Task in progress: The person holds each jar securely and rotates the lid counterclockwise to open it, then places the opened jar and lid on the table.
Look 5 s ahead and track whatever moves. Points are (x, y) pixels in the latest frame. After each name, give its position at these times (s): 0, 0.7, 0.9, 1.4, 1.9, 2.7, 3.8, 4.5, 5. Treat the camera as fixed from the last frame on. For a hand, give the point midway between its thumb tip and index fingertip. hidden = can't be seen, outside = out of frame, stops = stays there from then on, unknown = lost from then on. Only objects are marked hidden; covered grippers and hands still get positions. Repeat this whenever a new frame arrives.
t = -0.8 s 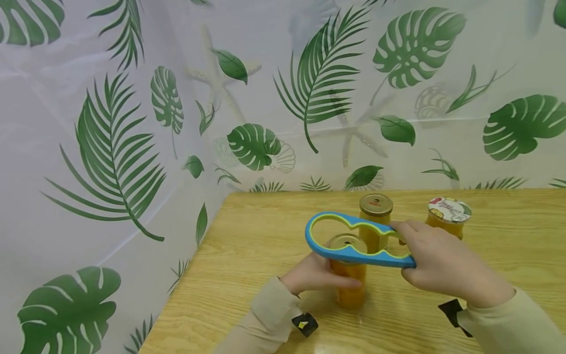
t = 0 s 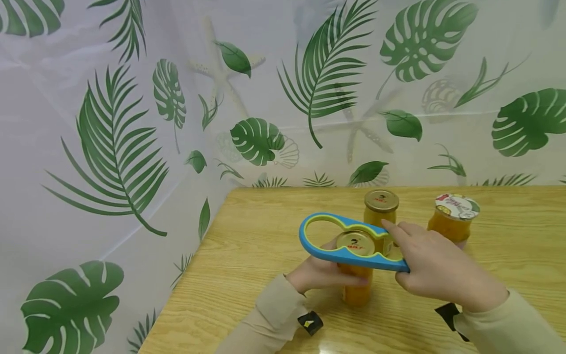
right hand: (391, 239) (387, 238) (386, 238) (387, 239) (386, 239) (401, 250) (406, 249) stops

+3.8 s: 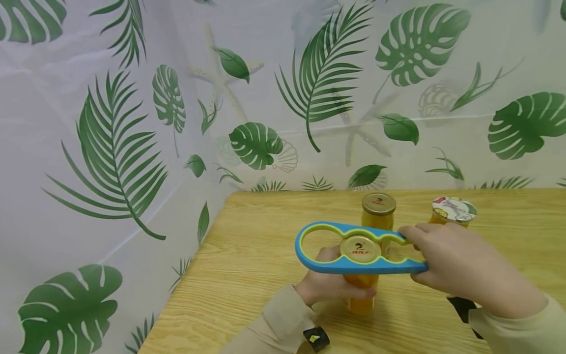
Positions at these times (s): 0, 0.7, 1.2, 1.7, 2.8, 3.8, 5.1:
slim glass jar of orange fruit: (360, 283) (359, 282) (359, 280) (357, 279) (352, 276) stops
gold metal jar lid: (360, 249) (360, 248) (360, 247) (359, 246) (352, 241) (347, 239) (345, 242)
blue and green jar opener: (360, 249) (360, 248) (360, 247) (359, 246) (351, 241) (345, 239) (345, 242)
left hand: (376, 263) (375, 260) (375, 260) (373, 258) (367, 254) (362, 249) (362, 255)
right hand: (403, 251) (404, 250) (404, 250) (404, 249) (405, 244) (393, 241) (398, 247)

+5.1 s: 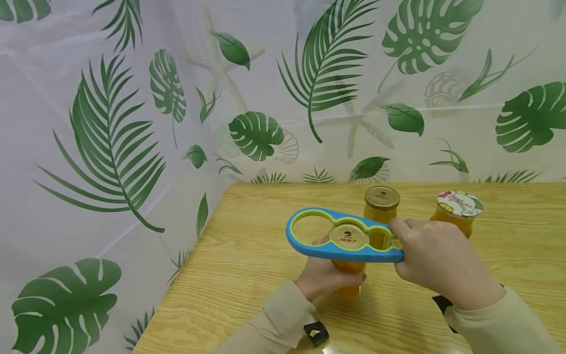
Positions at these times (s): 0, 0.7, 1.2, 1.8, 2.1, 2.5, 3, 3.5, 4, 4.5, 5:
slim glass jar of orange fruit: (349, 270) (354, 281) (359, 293) (361, 309) (363, 314) (363, 314) (360, 305) (357, 299) (354, 287) (315, 245) (294, 231)
gold metal jar lid: (348, 236) (355, 243) (359, 252) (365, 266) (367, 271) (368, 270) (368, 256) (369, 252) (370, 231) (363, 224) (359, 228)
blue and green jar opener: (348, 236) (353, 243) (358, 254) (360, 269) (363, 275) (363, 274) (364, 260) (364, 255) (366, 232) (360, 223) (356, 227)
left hand: (365, 249) (371, 260) (377, 267) (381, 285) (386, 288) (387, 289) (382, 281) (378, 272) (371, 264) (333, 232) (310, 215)
right hand: (403, 242) (407, 241) (415, 243) (410, 246) (403, 244) (403, 242) (409, 237) (410, 236) (414, 227) (412, 230) (408, 234)

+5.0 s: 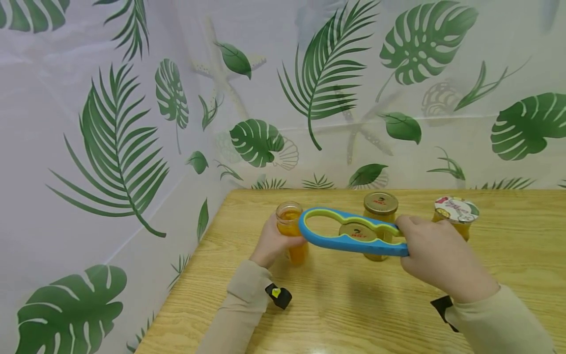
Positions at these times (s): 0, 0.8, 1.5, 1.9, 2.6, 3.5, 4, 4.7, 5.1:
slim glass jar of orange fruit: (294, 236) (289, 232) (290, 231) (290, 228) stops
gold metal jar lid: (358, 233) (354, 234) (342, 233) (335, 232) (305, 251) (287, 279) (290, 283) (292, 290) (298, 285)
blue and green jar opener: (355, 232) (351, 233) (347, 223) (337, 224) (308, 258) (293, 292) (295, 298) stops
left hand: (309, 220) (301, 219) (302, 216) (301, 215) (289, 225) (276, 227) stops
right hand: (405, 240) (397, 240) (384, 244) (363, 254) (317, 295) (308, 316) (302, 313) (309, 314) (310, 311)

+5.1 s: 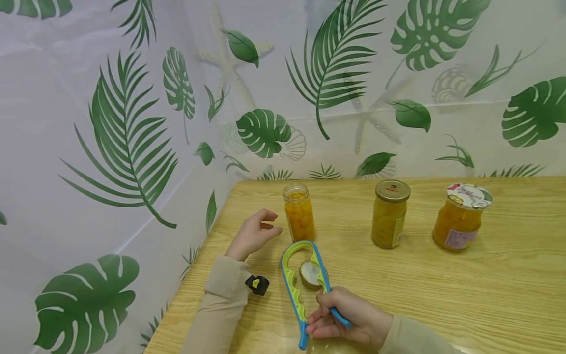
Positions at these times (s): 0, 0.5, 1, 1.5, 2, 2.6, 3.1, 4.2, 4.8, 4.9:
gold metal jar lid: (311, 274) (330, 268) (330, 268) (330, 268) (330, 268) (330, 268) hidden hidden hidden hidden
blue and green jar opener: (307, 288) (305, 284) (313, 265) (329, 235) (384, 164) (404, 152) (399, 157) (390, 170) (381, 193) (379, 197)
glass jar of yellow-green fruit: (389, 219) (389, 219) (389, 219) (389, 219) (389, 219) (389, 219) (390, 219) (382, 232) (378, 238) (379, 238)
gold metal jar lid: (393, 190) (393, 190) (393, 190) (393, 190) (393, 190) (393, 190) (392, 190) (384, 203) (379, 207) (380, 206)
right hand: (323, 300) (321, 293) (330, 278) (346, 260) (397, 212) (417, 195) (424, 189) (421, 194) (417, 208) (416, 210)

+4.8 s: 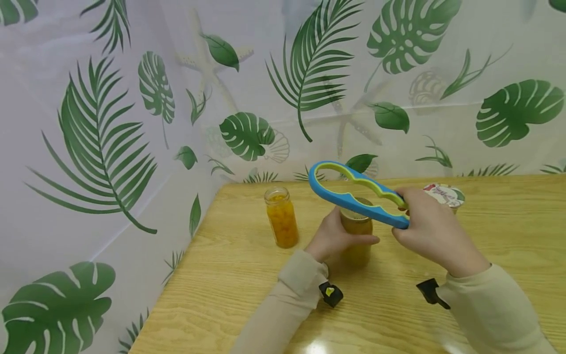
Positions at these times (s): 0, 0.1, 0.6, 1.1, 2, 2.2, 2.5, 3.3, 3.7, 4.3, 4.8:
blue and green jar opener: (360, 195) (358, 198) (356, 206) (355, 207) (355, 206) (357, 208) (360, 210) (365, 217) (365, 222) (365, 226) (368, 221)
glass jar of yellow-green fruit: (356, 239) (357, 239) (354, 240) (353, 239) (351, 241) (353, 244) (355, 247) (360, 258) (360, 266) (360, 269) (360, 264)
gold metal jar lid: (356, 208) (357, 208) (357, 207) (358, 207) (359, 207) (361, 209) (363, 211) (368, 218) (367, 223) (367, 226) (370, 221)
left hand: (371, 216) (371, 218) (368, 215) (369, 215) (369, 219) (373, 220) (376, 224) (382, 234) (381, 242) stops
right hand: (393, 209) (393, 210) (391, 213) (392, 213) (391, 219) (395, 216) (398, 216) (401, 218) stops

